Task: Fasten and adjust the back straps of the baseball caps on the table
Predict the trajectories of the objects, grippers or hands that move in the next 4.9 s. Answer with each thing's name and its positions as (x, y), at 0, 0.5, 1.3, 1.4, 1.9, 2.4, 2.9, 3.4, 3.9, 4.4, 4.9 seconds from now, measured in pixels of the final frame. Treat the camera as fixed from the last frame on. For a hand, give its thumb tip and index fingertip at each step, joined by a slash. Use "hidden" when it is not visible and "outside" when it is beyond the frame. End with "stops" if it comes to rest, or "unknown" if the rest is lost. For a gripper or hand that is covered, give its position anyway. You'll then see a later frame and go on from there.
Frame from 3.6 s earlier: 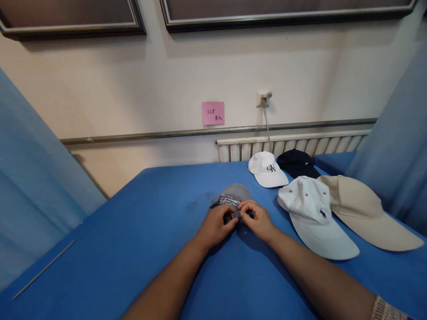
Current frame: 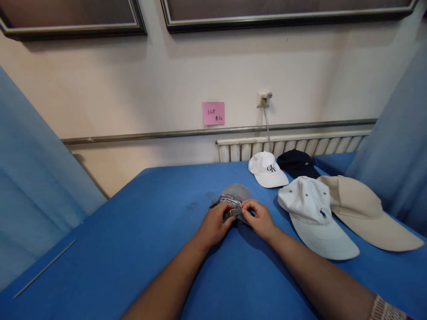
right hand: (244, 210)/(244, 214) (244, 210)/(243, 212) (239, 219)/(234, 208) (238, 220)/(233, 208) (239, 218)/(234, 207) (237, 219)/(234, 208) (236, 220)/(234, 211) stops

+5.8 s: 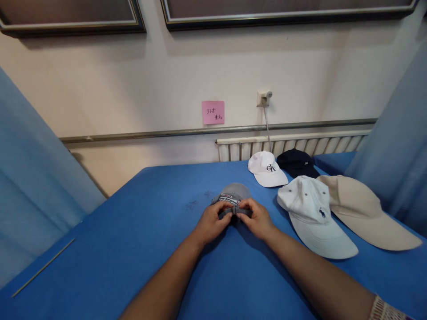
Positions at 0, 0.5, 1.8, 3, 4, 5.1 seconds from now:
gray baseball cap with "Always" lettering: (233, 203) (232, 203) (232, 204) (232, 203) (233, 210) (231, 221)
left hand: (231, 215)/(236, 209) (234, 219)/(238, 210) (236, 220)/(240, 212) (234, 219)/(237, 213) (220, 222)/(226, 220) (226, 232)/(229, 225)
right hand: (239, 214)/(240, 209) (238, 215)/(240, 209) (242, 211)/(244, 215) (237, 217)/(236, 212) (240, 215)/(239, 210) (234, 233)/(236, 238)

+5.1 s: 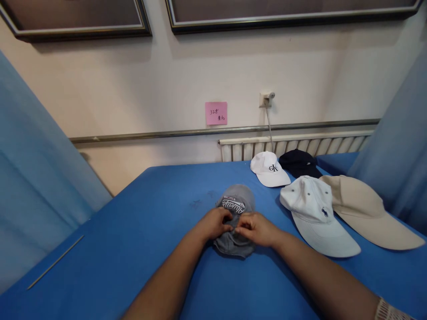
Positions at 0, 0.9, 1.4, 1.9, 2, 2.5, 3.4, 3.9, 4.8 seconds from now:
gray baseball cap with "Always" lettering: (235, 219) (230, 231) (227, 230) (229, 229) (230, 231) (233, 231) (238, 264) (239, 262) (243, 255)
left hand: (230, 229)/(232, 223) (223, 203)/(222, 198) (219, 202)/(219, 198) (217, 203)/(220, 200) (217, 203)/(220, 200) (217, 204)/(222, 201) (222, 207)/(227, 202) (215, 221)/(219, 216) (237, 216)/(238, 215)
right hand: (237, 231)/(239, 235) (247, 206)/(245, 200) (247, 211)/(247, 211) (241, 218)/(236, 206) (240, 224)/(236, 209) (246, 221)/(246, 224) (236, 229)/(240, 225) (240, 226)/(245, 226) (246, 214)/(251, 216)

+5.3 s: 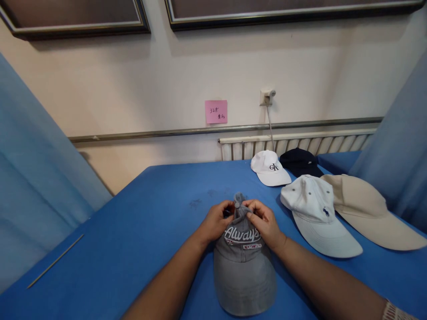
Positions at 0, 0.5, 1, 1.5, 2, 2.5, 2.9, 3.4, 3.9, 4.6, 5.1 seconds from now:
gray baseball cap with "Always" lettering: (244, 255) (243, 257) (243, 253) (243, 254) (243, 254) (240, 252) (241, 253) (239, 256) (237, 257) (234, 252) (232, 250)
left hand: (239, 216)/(240, 213) (236, 214)/(240, 216) (238, 216)/(239, 210) (236, 213)/(239, 217) (233, 212)/(235, 214) (217, 202)/(218, 203) (230, 212)/(237, 206) (232, 213)/(236, 209) (236, 211)/(237, 205) (223, 208)/(229, 205) (219, 207)/(225, 203)
right hand: (247, 213)/(251, 216) (246, 214)/(249, 217) (247, 212)/(251, 215) (246, 214)/(248, 217) (244, 215)/(247, 218) (243, 215)/(246, 218) (241, 217)/(243, 220) (234, 225)/(231, 220) (232, 227)/(230, 226) (243, 215)/(243, 216) (247, 211)/(247, 214)

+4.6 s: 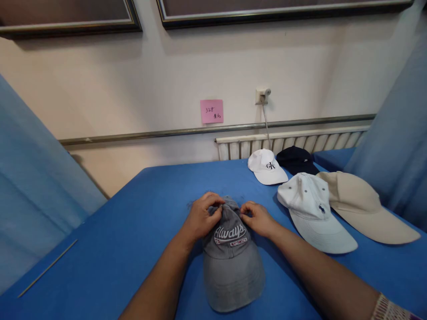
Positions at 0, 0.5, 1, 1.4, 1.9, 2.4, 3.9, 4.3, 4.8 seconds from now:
gray baseball cap with "Always" lettering: (232, 252) (230, 251) (229, 249) (231, 240) (230, 238) (230, 233) (239, 235) (241, 237) (242, 237)
left hand: (220, 209)/(226, 206) (216, 208)/(222, 204) (206, 219)/(210, 217) (208, 205)/(208, 206) (212, 217)/(204, 224) (212, 212)/(208, 218) (220, 216)/(216, 219) (221, 214)/(215, 220) (224, 218)/(222, 218)
right hand: (241, 216)/(241, 217) (244, 211)/(244, 214) (240, 213)/(241, 214) (248, 206)/(248, 208) (246, 205)/(246, 205) (250, 202)/(251, 207) (242, 210)/(242, 211) (247, 202)/(248, 206) (249, 202)/(249, 205)

